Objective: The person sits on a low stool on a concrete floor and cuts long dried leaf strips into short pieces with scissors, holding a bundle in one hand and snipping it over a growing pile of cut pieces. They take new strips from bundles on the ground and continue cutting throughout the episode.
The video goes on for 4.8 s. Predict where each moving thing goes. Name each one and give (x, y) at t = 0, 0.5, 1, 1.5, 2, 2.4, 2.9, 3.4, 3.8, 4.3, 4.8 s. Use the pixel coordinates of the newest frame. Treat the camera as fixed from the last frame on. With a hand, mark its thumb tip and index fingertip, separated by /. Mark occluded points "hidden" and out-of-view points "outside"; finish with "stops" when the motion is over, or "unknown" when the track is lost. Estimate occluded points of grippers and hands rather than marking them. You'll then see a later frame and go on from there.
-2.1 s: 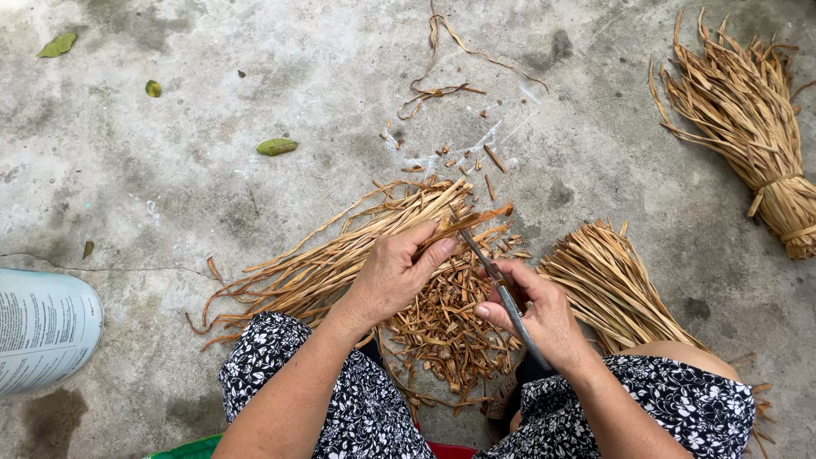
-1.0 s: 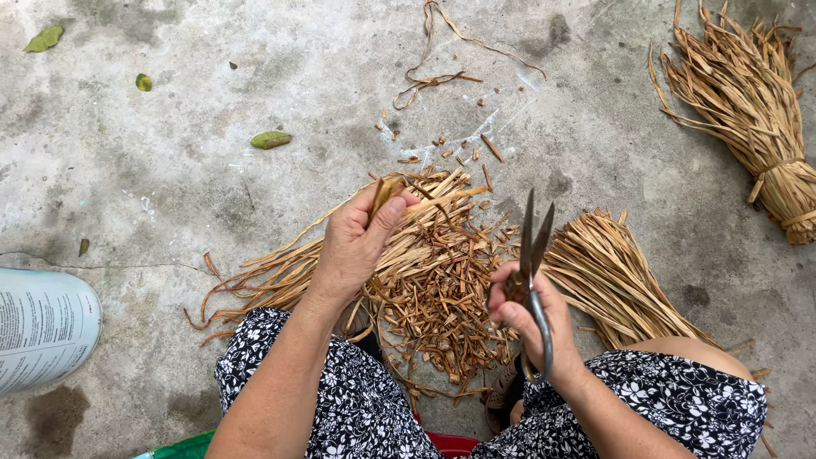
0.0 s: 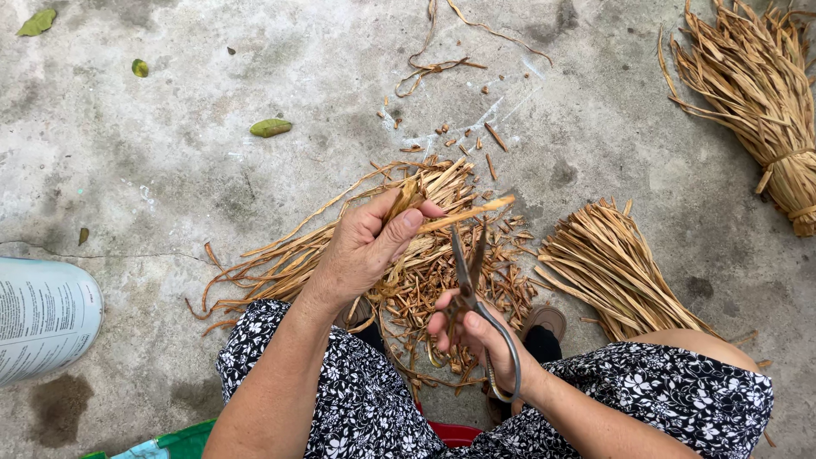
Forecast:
metal scissors: (469, 297) (509, 227) (550, 192) (511, 197) (600, 191) outside (686, 318) (664, 284) (645, 254) (619, 214) (603, 135)
small bunch of dried leaf strips: (398, 219) (420, 217) (429, 184) (450, 168) (591, 162) (700, 227) (645, 285) hidden hidden hidden hidden
thicker bunch of dried leaf strips: hidden hidden hidden hidden hidden hidden hidden hidden hidden (389, 179) (382, 89)
left hand: (419, 215)/(435, 214) (436, 221)/(457, 225) (447, 180)/(461, 187) (480, 159)/(482, 148) (544, 234)/(537, 129) (536, 216)/(544, 190) (490, 183)/(489, 150) (404, 147)/(395, 130) (384, 153)/(380, 150) (396, 175)/(393, 168) (411, 84)/(405, 91)
right hand: (467, 316)/(439, 306) (497, 236)/(480, 230) (536, 203)/(523, 193) (484, 234)/(493, 197) (548, 186)/(563, 163) outside (712, 272)/(712, 274) (724, 365)/(726, 377) (808, 389)/outside (624, 248)/(636, 211) (587, 157)/(585, 145)

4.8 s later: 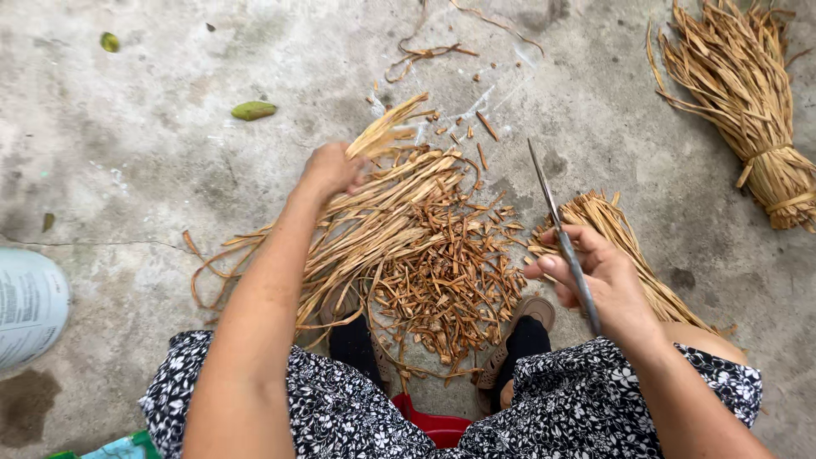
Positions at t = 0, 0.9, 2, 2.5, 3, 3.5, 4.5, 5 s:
metal scissors: (562, 237) (475, 258) (519, 250) (551, 261) (537, 259) (617, 237) (509, 283) (504, 281)
thicker bunch of dried leaf strips: (344, 163) (450, 241) (416, 327) (410, 288) (424, 267) (495, 303) (448, 288) (455, 289)
left hand: (374, 159)/(369, 163) (469, 230)/(472, 198) (435, 311)/(457, 311) (440, 273)/(446, 264) (460, 256)/(463, 247) (519, 309)/(517, 276) (474, 273)/(474, 251) (478, 271)/(479, 267)
right hand: (546, 261)/(545, 241) (451, 285)/(451, 241) (469, 283)/(489, 242) (514, 294)/(522, 242) (518, 294)/(516, 261) (558, 263)/(582, 221) (477, 323)/(499, 258) (474, 319)/(490, 266)

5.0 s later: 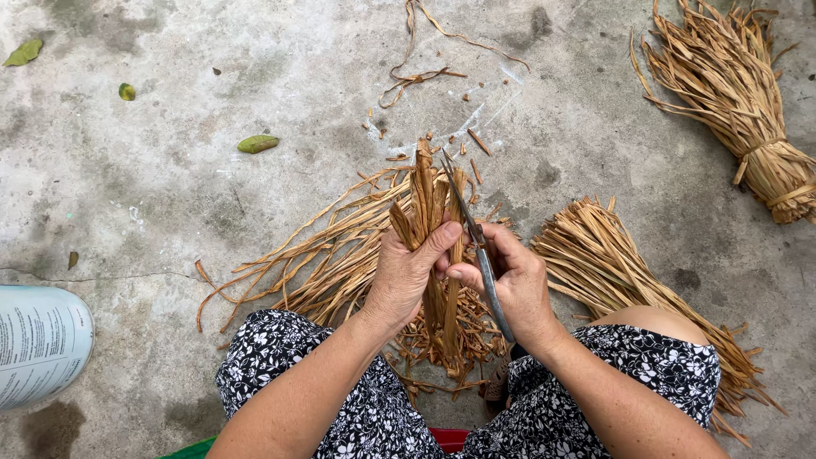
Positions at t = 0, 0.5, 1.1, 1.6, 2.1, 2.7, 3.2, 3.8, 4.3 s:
metal scissors: (477, 240) (526, 215) (524, 209) (534, 202) (479, 232) (542, 195) (549, 160) (498, 202) (498, 207)
thicker bunch of dried leaf strips: (433, 249) (446, 245) (458, 253) (447, 261) (437, 240) (455, 235) (470, 233) (390, 217) (409, 218)
left hand: (452, 230)/(454, 229) (459, 223)/(470, 219) (481, 246)/(462, 188) (463, 238)/(469, 231) (448, 211)/(456, 209) (469, 206)/(478, 203) (498, 250)/(479, 214) (415, 191)/(413, 172) (437, 195)/(434, 182)
right hand: (451, 273)/(466, 229) (485, 236)/(500, 212) (474, 235)/(497, 198) (485, 227)/(502, 194) (448, 255)/(464, 213) (499, 214)/(512, 189) (501, 195)/(520, 157) (468, 229)/(476, 190) (475, 231)/(478, 209)

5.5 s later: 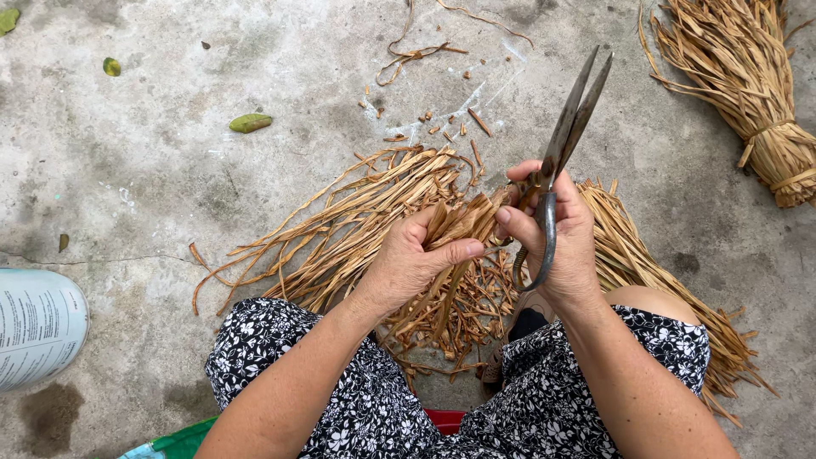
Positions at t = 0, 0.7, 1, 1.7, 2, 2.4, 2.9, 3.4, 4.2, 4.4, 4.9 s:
metal scissors: (547, 181) (542, 179) (473, 223) (473, 224) (477, 228) (485, 224) (484, 215) (477, 211) (486, 209) (478, 206) (483, 194)
thicker bunch of dried leaf strips: (453, 249) (418, 245) (411, 236) (425, 238) (430, 237) (434, 232) (433, 231) (432, 228) (426, 228) (421, 227) (418, 222)
left hand: (475, 245)/(475, 224) (442, 225)/(450, 211) (421, 203)/(430, 190) (438, 205)/(440, 192) (440, 200)/(442, 188) (442, 194)/(445, 178) (445, 194)/(446, 179) (448, 187)/(443, 181) (442, 187)/(453, 178) (448, 193)/(457, 190) (433, 186)/(438, 169)
right hand: (499, 211)/(515, 173) (496, 209)/(510, 173) (443, 255)/(468, 199) (443, 265)/(468, 206) (453, 261)/(465, 215) (458, 256)/(474, 205) (452, 256)/(477, 199) (441, 247)/(472, 198) (456, 244)/(474, 193) (451, 243)/(461, 190) (456, 231)/(465, 192)

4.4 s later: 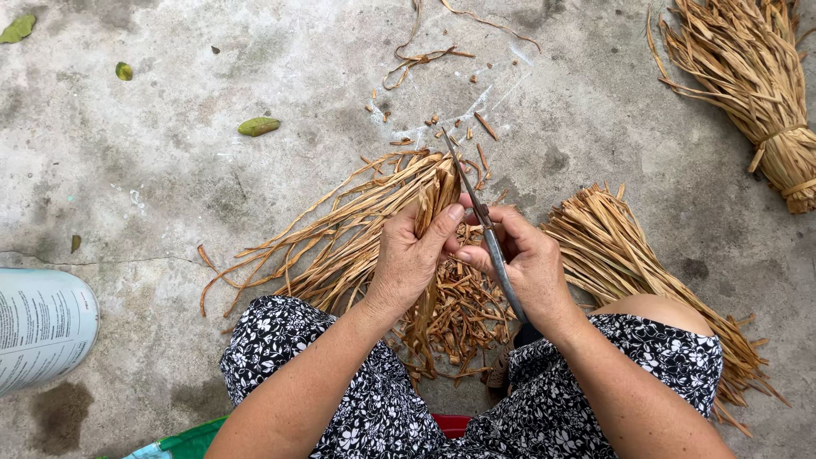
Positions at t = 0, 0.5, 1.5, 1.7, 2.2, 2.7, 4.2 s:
metal scissors: (485, 222) (489, 211) (511, 190) (476, 195) (636, 156) (489, 264) (495, 204)
thicker bunch of dried leaf strips: (428, 242) (425, 237) (434, 224) (443, 218) (601, 146) (431, 212) (391, 209)
left hand: (455, 210)/(463, 206) (440, 203)/(445, 185) (454, 183)/(455, 175) (465, 175)/(465, 172) (461, 155)/(502, 195) (385, 99)/(400, 89) (410, 200)/(390, 242)
right hand: (458, 258)/(468, 206) (463, 246)/(471, 207) (472, 236)/(487, 194) (445, 256)/(462, 198) (552, 164)/(586, 130) (460, 294)/(459, 260) (487, 256)/(493, 200)

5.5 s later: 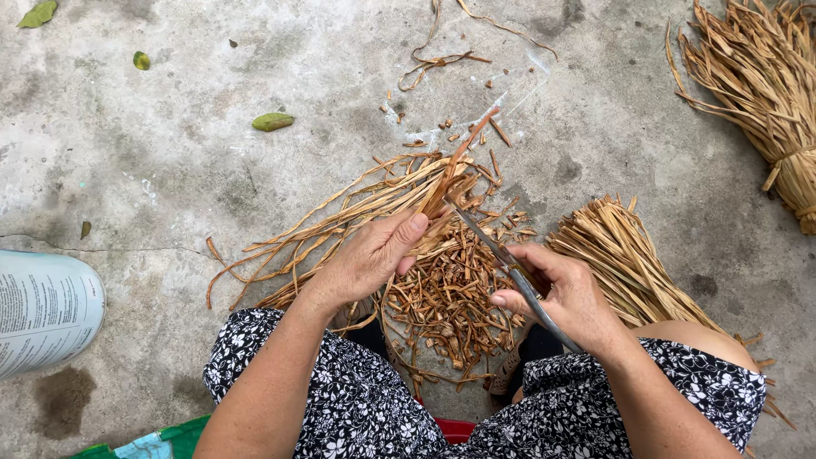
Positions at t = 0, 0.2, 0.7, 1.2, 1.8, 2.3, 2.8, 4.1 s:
metal scissors: (507, 264) (507, 261) (514, 254) (579, 247) (474, 238) (484, 239) (444, 264) (507, 215)
thicker bunch of dried leaf strips: (408, 242) (407, 243) (409, 239) (345, 224) (369, 238) (332, 213) (343, 209) (345, 192)
left hand: (423, 218)/(436, 227) (421, 217)/(441, 220) (423, 214)/(419, 247) (346, 180)/(405, 191) (364, 202)/(421, 217) (311, 162)/(380, 166) (322, 157)/(391, 157) (317, 146)/(383, 138)
right hand: (495, 300)/(503, 258) (492, 298)/(503, 257) (498, 283)/(502, 254) (558, 282)/(536, 255) (498, 248)/(454, 257) (488, 251)/(465, 267) (466, 269)/(422, 286) (476, 248)/(481, 223)

